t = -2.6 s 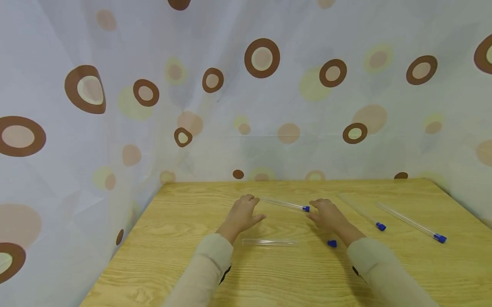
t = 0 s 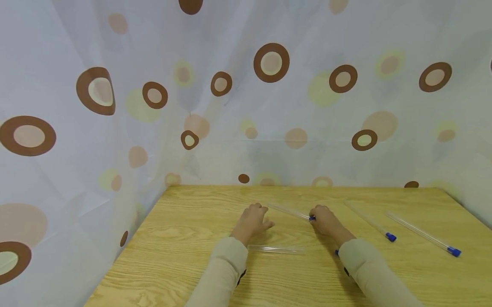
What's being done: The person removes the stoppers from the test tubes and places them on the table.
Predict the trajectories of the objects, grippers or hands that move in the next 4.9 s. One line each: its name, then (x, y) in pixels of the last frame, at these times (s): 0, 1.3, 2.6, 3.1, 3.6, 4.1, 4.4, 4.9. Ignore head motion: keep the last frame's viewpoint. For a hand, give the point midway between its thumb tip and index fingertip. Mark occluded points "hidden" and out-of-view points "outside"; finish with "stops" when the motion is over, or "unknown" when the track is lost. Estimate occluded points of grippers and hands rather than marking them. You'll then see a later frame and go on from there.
clear glass test tube: (291, 211) (290, 218) stops

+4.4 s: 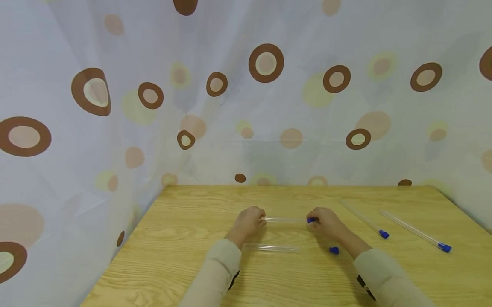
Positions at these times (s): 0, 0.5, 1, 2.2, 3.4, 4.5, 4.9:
blue stopper: (311, 220) (312, 220) (313, 221) (315, 227) (314, 231) stops
right hand: (311, 220) (312, 219) (313, 221) (314, 227) (313, 229) (312, 234) (314, 234)

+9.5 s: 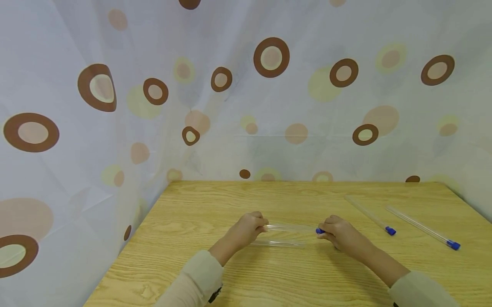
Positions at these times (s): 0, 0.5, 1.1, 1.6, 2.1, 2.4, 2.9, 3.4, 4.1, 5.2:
clear glass test tube: (291, 228) (290, 227) (290, 228) (288, 227) (288, 228) (288, 226) (287, 226) (285, 225) (282, 223) (280, 223)
blue stopper: (320, 231) (320, 230) (320, 231) (320, 229) (320, 229) (322, 228) (327, 228) (334, 226) (338, 227) (340, 229)
left hand: (273, 225) (272, 225) (272, 225) (270, 225) (271, 225) (270, 224) (269, 225) (267, 225) (266, 221) (264, 222)
right hand: (321, 230) (321, 230) (320, 230) (319, 230) (319, 230) (322, 230) (325, 228) (331, 228) (335, 227) (338, 230)

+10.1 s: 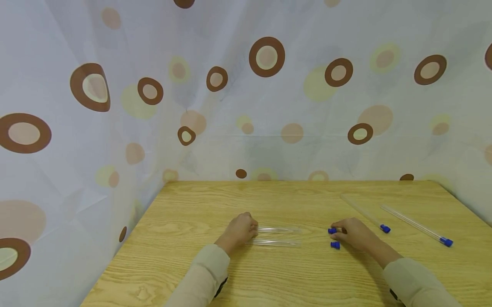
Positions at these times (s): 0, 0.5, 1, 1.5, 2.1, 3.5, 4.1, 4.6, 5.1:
left hand: (264, 228) (263, 226) (265, 222) (270, 221) (278, 219) (307, 221) (319, 223) (326, 226) (334, 228)
right hand: (332, 229) (334, 230) (343, 228) (356, 225) (368, 224) (383, 225) stops

